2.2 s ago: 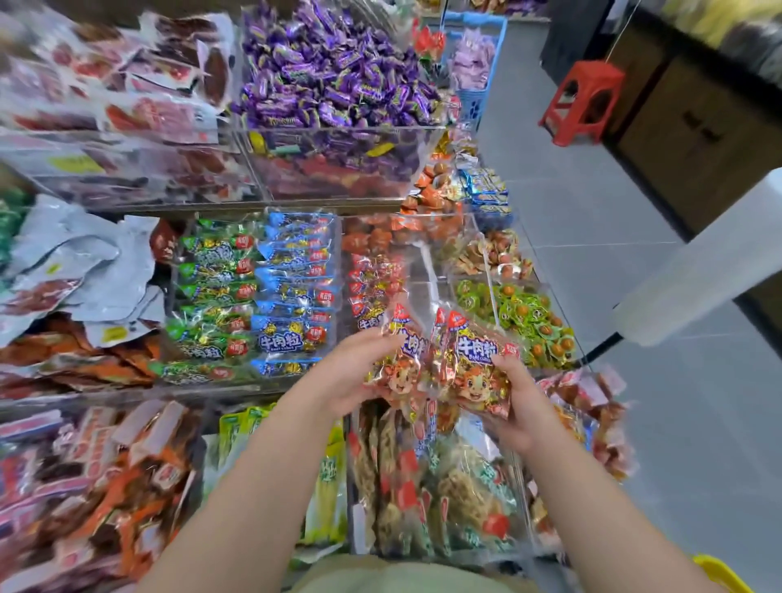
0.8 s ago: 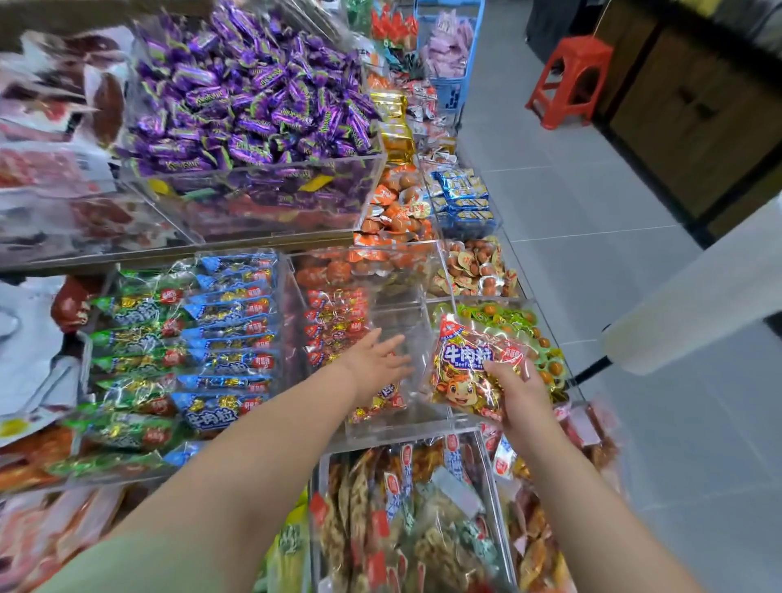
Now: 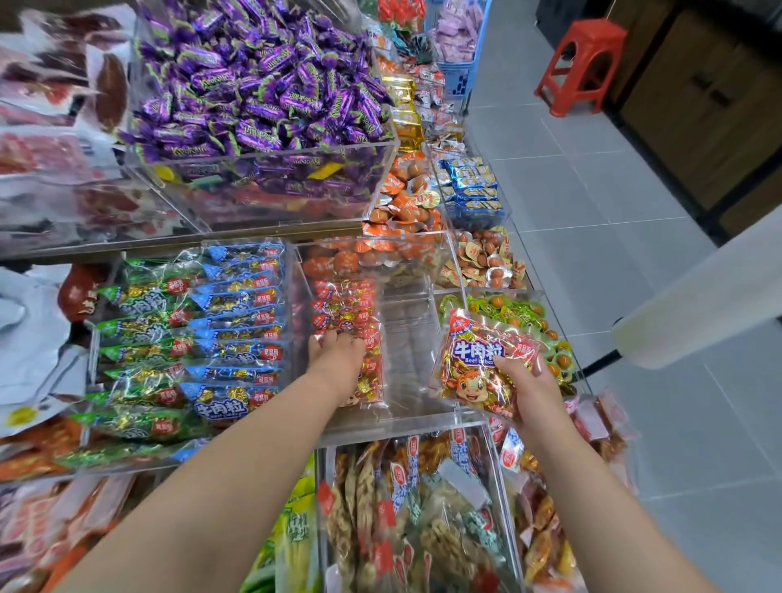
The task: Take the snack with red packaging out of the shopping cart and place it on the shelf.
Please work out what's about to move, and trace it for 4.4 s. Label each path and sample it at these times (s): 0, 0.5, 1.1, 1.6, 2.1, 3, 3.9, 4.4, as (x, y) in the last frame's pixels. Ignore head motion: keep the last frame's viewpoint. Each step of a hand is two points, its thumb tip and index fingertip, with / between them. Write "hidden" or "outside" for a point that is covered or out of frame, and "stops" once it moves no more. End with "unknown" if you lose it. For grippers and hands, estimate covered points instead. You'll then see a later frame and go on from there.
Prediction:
red beef snack packet: (483, 364) (482, 364) (468, 370) (437, 394) (375, 360) (356, 371) (339, 355) (339, 355)
red beef snack packet: hidden hidden hidden hidden (479, 377) (462, 379) (350, 394) (354, 381)
left hand: (342, 371)/(354, 351) (350, 385)/(370, 316) (360, 363)/(375, 317) (440, 417)/(432, 331) (375, 372)/(366, 346) (357, 385)/(368, 318) (326, 333)/(265, 271) (307, 331)/(263, 270)
right hand: (486, 361)/(502, 342) (486, 360)/(514, 347) (475, 363)/(505, 337) (438, 381)/(468, 363) (488, 365)/(519, 358) (470, 369)/(486, 362) (376, 411)/(369, 388) (357, 394)/(373, 361)

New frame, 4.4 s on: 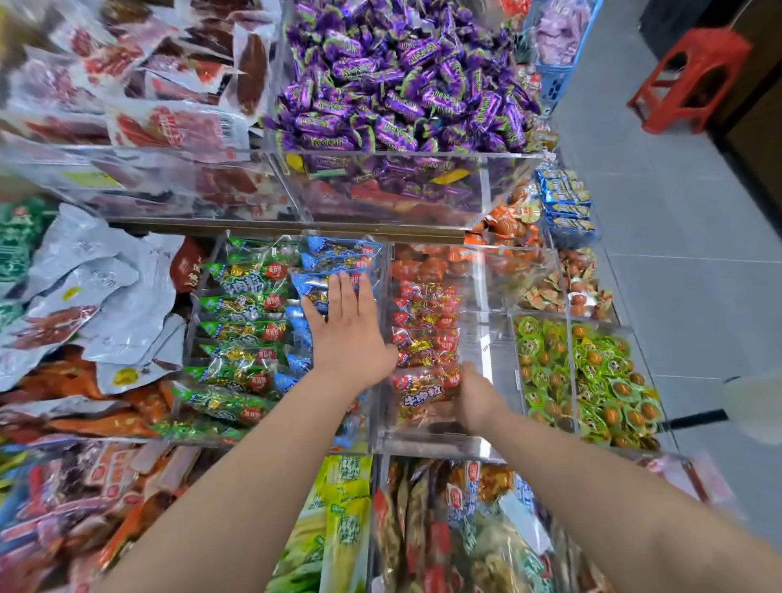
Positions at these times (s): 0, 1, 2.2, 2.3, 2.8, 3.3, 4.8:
red beef snack packet: (425, 394) (414, 407) (424, 424) (424, 424) (424, 424) (424, 424) hidden
left hand: (392, 337)/(359, 269) (390, 334)/(357, 270) (392, 333)/(358, 270) (394, 333)/(357, 270) (391, 332)/(357, 270) (395, 332)/(358, 272) outside
right hand: (428, 408)/(446, 375) (436, 405)/(416, 389) (468, 325)/(435, 347) (454, 328)/(420, 345) (453, 287)/(429, 303) (484, 358)/(473, 362) outside

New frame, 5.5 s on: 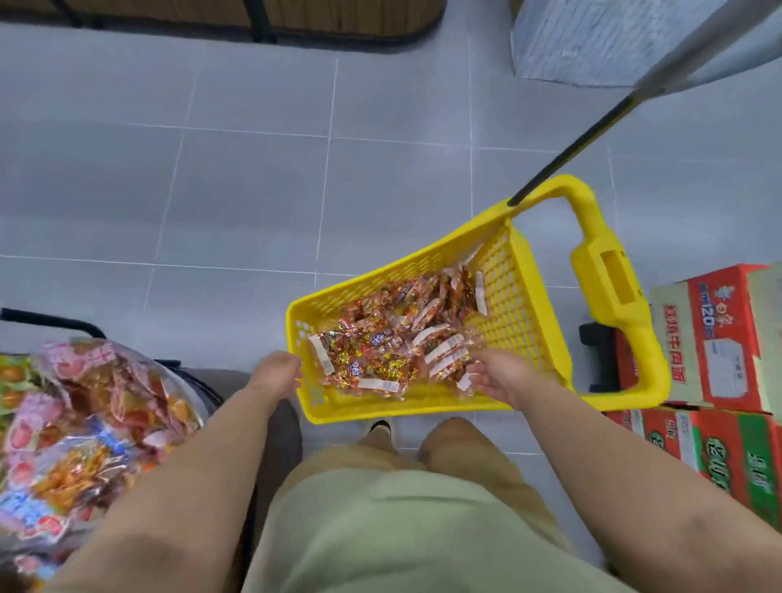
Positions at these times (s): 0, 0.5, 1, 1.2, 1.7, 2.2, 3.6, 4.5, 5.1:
red beef snack packet: (386, 372) (386, 372) (372, 368) (378, 363) (372, 358) (349, 365) hidden hidden hidden
red beef snack packet: hidden hidden hidden hidden (418, 306) (400, 328) (351, 351) outside outside
red beef snack packet: hidden hidden hidden hidden hidden hidden (433, 290) (220, 516) outside
left hand: (298, 361)/(302, 368) (300, 341)/(306, 359) (299, 342)/(305, 353) (307, 336)/(298, 343) (369, 350)/(366, 348) (350, 344)/(343, 342) (358, 339)/(344, 336) outside/(154, 589) outside
right hand: (472, 356)/(469, 361) (409, 354)/(411, 363) (380, 367)/(384, 365) (386, 360)/(386, 352) (415, 309)/(418, 315) (411, 332)/(412, 332) (445, 307)/(442, 293) (226, 510)/(216, 458) outside

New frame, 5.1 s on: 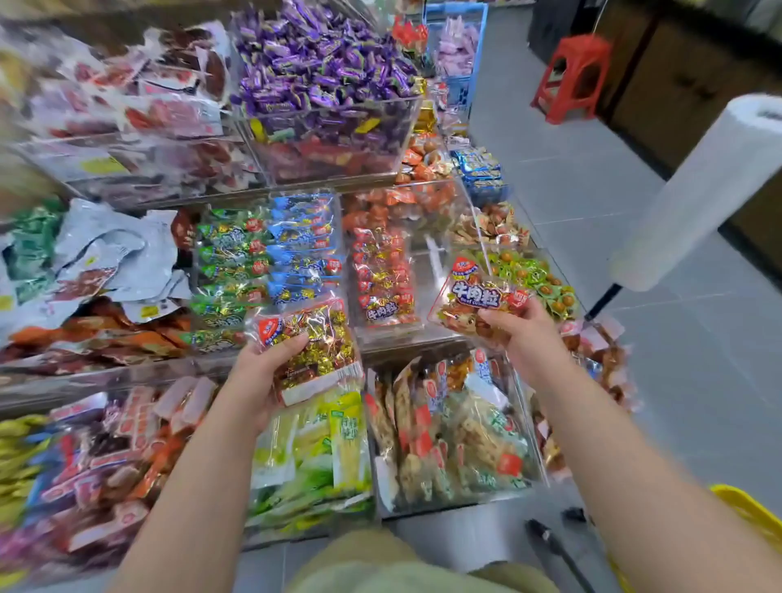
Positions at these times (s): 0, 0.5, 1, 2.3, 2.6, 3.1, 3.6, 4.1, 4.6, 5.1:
red beef snack packet: hidden hidden hidden hidden hidden hidden (343, 251) (347, 264) (339, 245) (334, 226)
red beef snack packet: (310, 351) (282, 278) (302, 262) (315, 259) (315, 263) (332, 249) (429, 222) (384, 248) (435, 215) (424, 247)
red beef snack packet: (480, 302) (385, 300) (387, 315) (385, 316) (396, 312) stops
left hand: (306, 340)/(306, 331) (285, 276)/(274, 267) (305, 256)/(295, 250) (312, 252)/(308, 248) (310, 253)/(306, 254) (333, 236)/(319, 243) (328, 217)/(328, 234) (342, 216)/(333, 232) (316, 209)/(304, 222) (314, 196)/(323, 214)
right hand: (475, 314)/(490, 295) (387, 301)/(385, 289) (392, 317)/(383, 308) (386, 320)/(389, 315) (416, 269)/(416, 305) (417, 244)/(414, 255) (417, 216)/(447, 205) (374, 248)/(406, 208) (442, 217)/(445, 206) (432, 248)/(441, 252)

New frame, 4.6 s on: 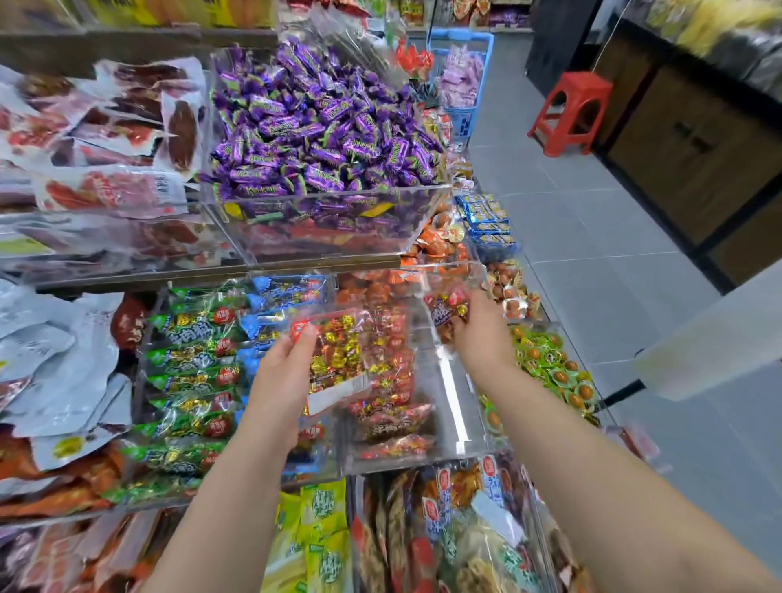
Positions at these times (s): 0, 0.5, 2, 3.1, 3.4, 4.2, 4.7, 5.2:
red beef snack packet: (332, 361) (327, 334) (392, 380) (431, 353) (425, 332) (429, 321) (431, 331) (431, 331)
red beef snack packet: (450, 312) (429, 330) (426, 313) (426, 313) (426, 313) (426, 313) (426, 313) hidden
left hand: (305, 320)/(288, 323) (303, 298)/(314, 315) (387, 335)/(380, 347) (346, 348)/(303, 300) (343, 346)/(304, 300) (343, 347)/(304, 301) (363, 351)/(353, 324) outside
right hand: (458, 316)/(463, 301) (439, 332)/(447, 334) (424, 365)/(430, 346) (437, 371)/(435, 341) (443, 330)/(430, 312) (418, 326)/(429, 318) (454, 384)/(449, 382) outside

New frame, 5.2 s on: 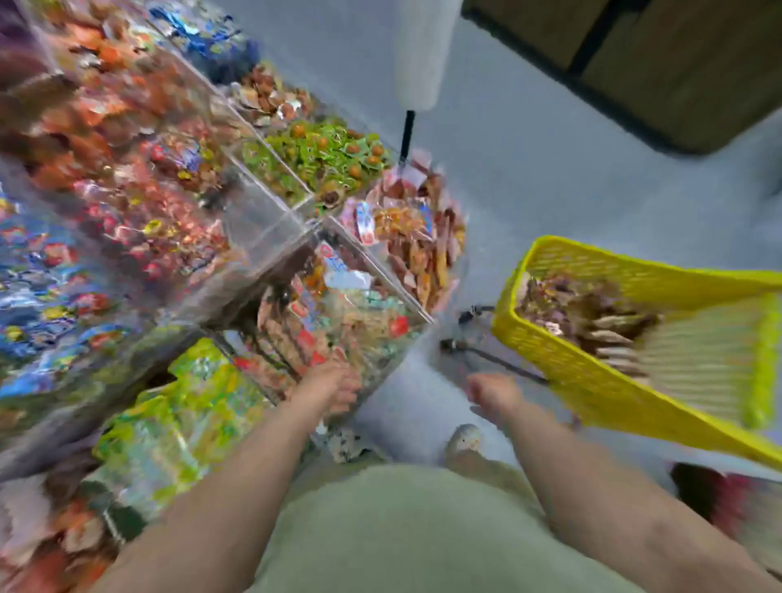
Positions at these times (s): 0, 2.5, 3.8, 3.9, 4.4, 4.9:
red beef snack packet: hidden (564, 333) (573, 310) (571, 309) (607, 286) (568, 298)
red beef snack packet: hidden (659, 315) (657, 320) (667, 321) (635, 292) (597, 307)
left hand: (352, 374)/(357, 380) (516, 273)/(515, 284) (576, 299)/(571, 296) (574, 296)/(569, 293) (625, 288)/(623, 296) (585, 305)/(577, 304)
right hand: (475, 389)/(472, 387) (561, 333)/(557, 340) (645, 328)/(647, 340) (662, 331)/(663, 343) (632, 323)/(629, 299) (616, 333)/(616, 347)

